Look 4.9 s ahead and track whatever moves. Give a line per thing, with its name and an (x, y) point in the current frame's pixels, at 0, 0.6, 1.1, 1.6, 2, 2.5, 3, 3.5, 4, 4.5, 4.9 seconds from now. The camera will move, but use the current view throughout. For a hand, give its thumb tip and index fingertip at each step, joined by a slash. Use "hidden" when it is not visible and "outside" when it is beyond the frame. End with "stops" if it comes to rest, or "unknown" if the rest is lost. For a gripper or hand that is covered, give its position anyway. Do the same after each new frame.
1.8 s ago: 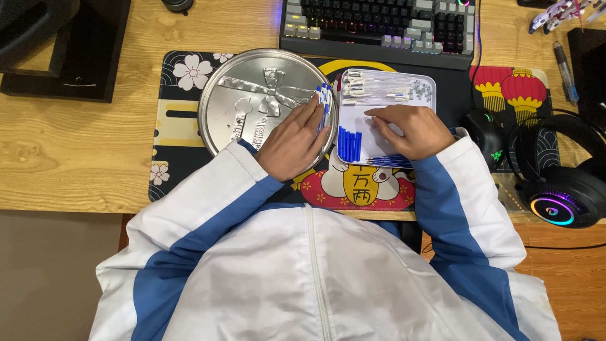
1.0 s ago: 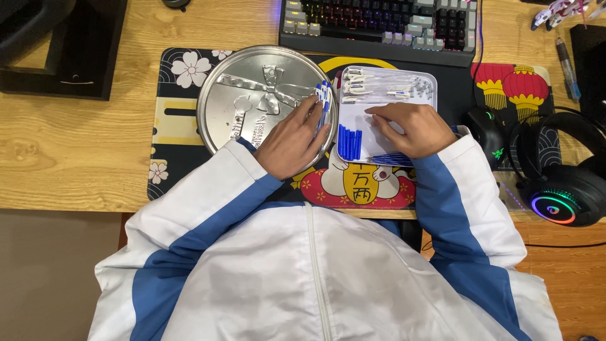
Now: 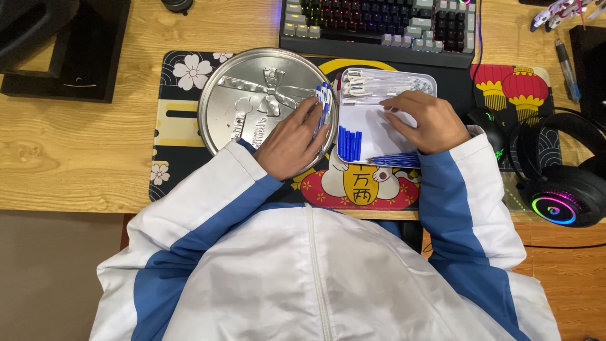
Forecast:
clear pen barrel with white clip: (367, 101) (367, 101) (370, 111) (357, 109) (359, 128) (333, 165) (319, 124) (326, 120) (341, 127) stops
left hand: (328, 125)/(322, 104) (328, 126)/(323, 104) (328, 125)/(324, 105) (325, 116)/(334, 96) (336, 133)/(342, 126) (344, 152)/(364, 141) (321, 123)/(320, 121) (318, 129)/(318, 125) (329, 132)/(331, 124) stops
right hand: (387, 115)/(384, 104) (388, 116)/(387, 104) (391, 117)/(391, 112) (382, 119)/(383, 115) (381, 119)/(386, 108) (361, 129)/(358, 116) (440, 78)/(440, 71) (434, 77)/(438, 63) (425, 94)/(430, 83) (428, 85)/(437, 80) (429, 76)/(429, 66)

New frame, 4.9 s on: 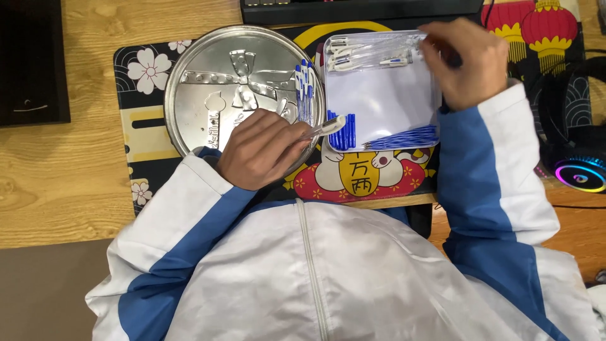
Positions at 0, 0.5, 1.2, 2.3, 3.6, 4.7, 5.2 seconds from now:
clear pen barrel with white clip: (322, 129) (339, 129) (334, 123) (337, 128) stops
thin blue ink refill: hidden hidden hidden (393, 138) (410, 133) (426, 109) (432, 104)
left hand: (307, 137)/(307, 129) (312, 143)/(320, 128) (311, 137)/(313, 125) (316, 138)/(314, 126) (316, 141)/(314, 128) (312, 141)/(319, 126) (312, 141)/(320, 124)
right hand: (423, 42)/(422, 29) (368, 118)/(366, 113) (365, 114)/(356, 110) (390, 150)/(382, 140) (392, 95)/(385, 95) (375, 122)/(375, 120) (384, 118)/(380, 118)

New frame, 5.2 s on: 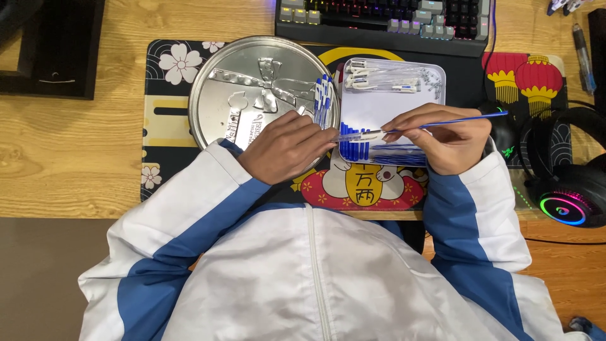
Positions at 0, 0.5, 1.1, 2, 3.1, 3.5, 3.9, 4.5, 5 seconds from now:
thin blue ink refill: (447, 121) (413, 137) hidden hidden hidden hidden hidden hidden hidden
left hand: (330, 146)/(340, 131) (332, 148)/(342, 134) (333, 149)/(341, 136) (333, 149)/(341, 136) (335, 150)/(337, 141) stops
right hand: (403, 130)/(398, 129) (380, 148)/(373, 132) (368, 144)/(362, 127) (376, 135)/(373, 127) (373, 139)/(374, 131) stops

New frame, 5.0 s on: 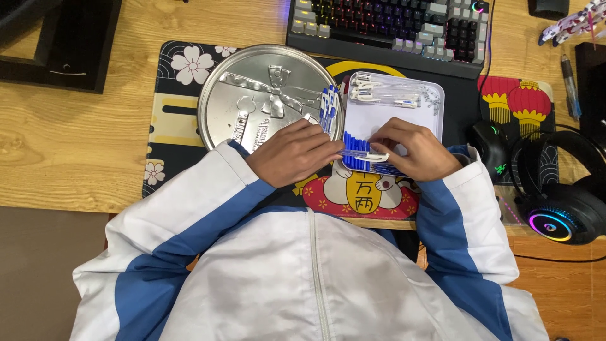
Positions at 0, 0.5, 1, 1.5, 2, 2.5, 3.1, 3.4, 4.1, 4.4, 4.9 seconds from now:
clear pen barrel with white clip: (363, 155) (362, 155) (362, 156) (362, 156) (362, 156) (363, 156) (360, 148) (361, 141) (361, 145) stops
blue pen plunger: hidden hidden hidden hidden (386, 130) (386, 139) (401, 126) (408, 136) (409, 141) stops
right hand: (375, 148)/(374, 140) (376, 151)/(373, 136) (377, 149)/(378, 138) (376, 152)/(379, 142) (390, 133)/(389, 114) (382, 143)/(378, 138) (398, 133)/(409, 113) (387, 140)/(392, 137) (392, 144)/(392, 141) (389, 144)/(390, 143) (390, 150)/(390, 146)

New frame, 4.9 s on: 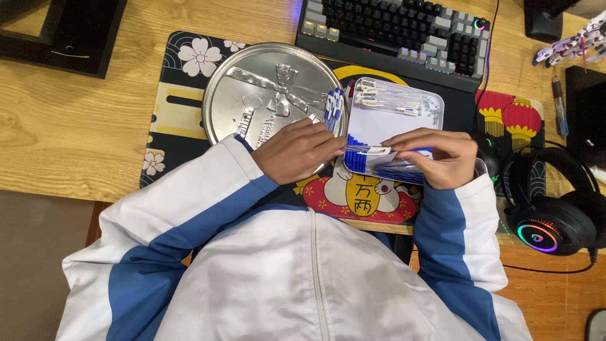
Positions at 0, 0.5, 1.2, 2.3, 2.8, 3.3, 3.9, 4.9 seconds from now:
clear pen barrel with white clip: (366, 150) (364, 148) (361, 157) (374, 180) (370, 161) (345, 108) (327, 117) (330, 112)
left hand: (338, 153)/(344, 145) (336, 151)/(344, 145) (331, 155)/(352, 147) (347, 171)/(346, 167) (346, 163)/(354, 158) (329, 128)/(340, 106) (325, 132)/(321, 108) (335, 123)/(322, 99)
right hand: (396, 154)/(396, 150) (391, 154)/(390, 145) (384, 164)/(379, 157) (405, 195)/(368, 182) (363, 166)/(355, 152) (375, 128)/(384, 92) (388, 123)/(386, 98) (386, 120)/(383, 110)

